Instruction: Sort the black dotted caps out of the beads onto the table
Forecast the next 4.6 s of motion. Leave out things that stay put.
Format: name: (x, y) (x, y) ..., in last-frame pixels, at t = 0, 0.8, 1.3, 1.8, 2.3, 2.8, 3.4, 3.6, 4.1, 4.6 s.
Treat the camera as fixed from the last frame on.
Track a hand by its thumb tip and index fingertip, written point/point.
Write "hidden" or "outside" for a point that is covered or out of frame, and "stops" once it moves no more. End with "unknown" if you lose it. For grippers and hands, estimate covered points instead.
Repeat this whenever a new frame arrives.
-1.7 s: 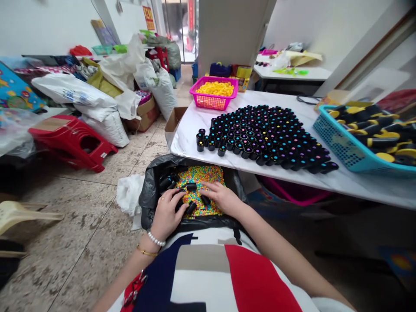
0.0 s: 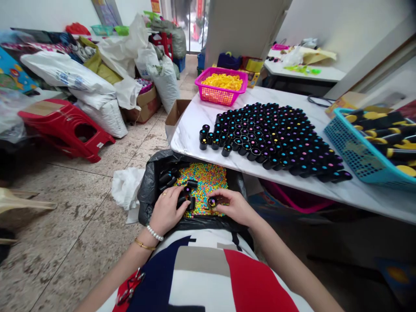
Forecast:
black cap with purple dot: (213, 202) (235, 154) stops
black cap with pink dot: hidden hidden hidden (204, 193) (202, 196) (210, 194) (207, 199) (210, 194) (236, 167) (231, 168)
left hand: (188, 201)/(186, 188) (190, 199)/(185, 189) (190, 193)/(187, 188) (193, 193)/(195, 187) (196, 196)/(195, 187) (187, 188)/(189, 193) (188, 189)/(189, 193) (189, 189)/(190, 193) (190, 175)/(185, 155) (215, 150)/(197, 128)
right hand: (216, 207)/(210, 198) (238, 163)/(238, 161) (204, 196)/(202, 195) (209, 197)/(200, 188) (206, 195)/(202, 194) (213, 199)/(208, 191) (211, 201)/(204, 196) (213, 198)/(212, 189) (236, 172)/(239, 165) (232, 172)/(233, 165)

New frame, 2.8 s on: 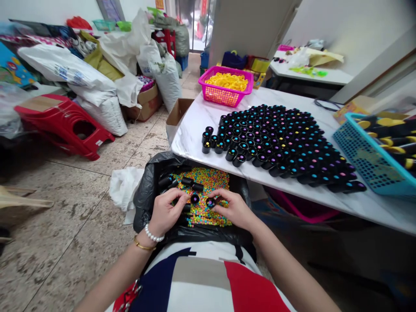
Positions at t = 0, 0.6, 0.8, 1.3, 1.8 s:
black cap with pink dot: (211, 202) (207, 207) (211, 203) (240, 174) (235, 176)
left hand: (187, 197)/(188, 201) (188, 197)/(189, 201) (189, 196)/(190, 201) (191, 182)/(186, 160) (217, 154)/(198, 130)
right hand: (214, 208)/(209, 199) (212, 210)/(205, 204) (215, 207)/(214, 197) (240, 180)/(243, 172) (236, 180)/(237, 172)

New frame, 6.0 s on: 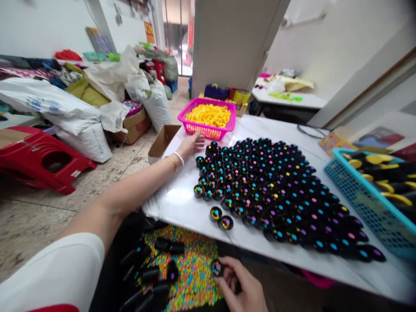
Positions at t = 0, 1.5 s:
black cap with pink dot: (218, 268) (204, 271)
left hand: (199, 130)/(207, 140) (189, 150)/(192, 146)
right hand: (219, 278)/(218, 264) (211, 280)/(207, 267)

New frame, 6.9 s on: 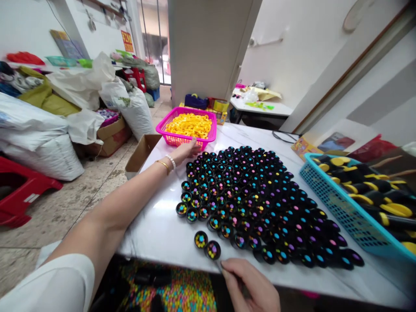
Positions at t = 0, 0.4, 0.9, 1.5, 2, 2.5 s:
black cap with purple dot: (213, 250) (213, 250) (213, 250) (213, 250) (213, 250) (183, 227)
black cap with blue dot: (201, 240) (201, 240) (192, 244) (161, 214) (181, 176) (183, 179)
left hand: (197, 137)/(203, 148) (186, 229)/(190, 209) (207, 265)/(202, 228) (166, 219)/(168, 207) (182, 180)/(184, 181) (182, 242)/(174, 231)
right hand: (230, 273)/(223, 269) (226, 266)/(222, 257) (217, 260)/(209, 244) (180, 245)/(189, 233) (169, 260)/(165, 246) (202, 292)/(195, 282)

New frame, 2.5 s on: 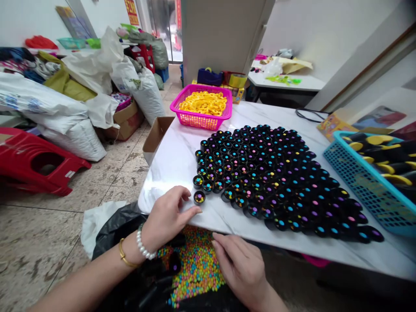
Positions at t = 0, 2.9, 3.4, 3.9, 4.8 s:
black cap with pink dot: hidden (297, 311) (400, 235) (389, 244) (389, 244)
black cap with purple dot: (174, 263) (174, 263) (174, 263) (174, 263) (208, 253)
right hand: (217, 247)/(211, 239) outside/(281, 287) (407, 247)/(408, 232) (210, 309)/(204, 294) (209, 269)/(210, 254)

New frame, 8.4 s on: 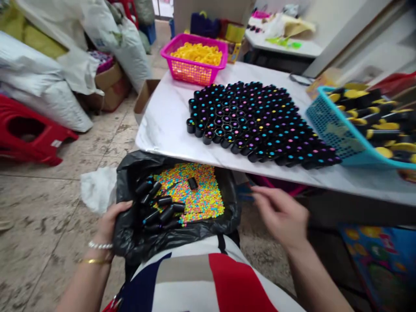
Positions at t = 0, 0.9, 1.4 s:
black dotted cap: (192, 183) (204, 191) (213, 196)
right hand: (264, 197)/(261, 191) (202, 194)/(195, 191) (212, 202)/(207, 191)

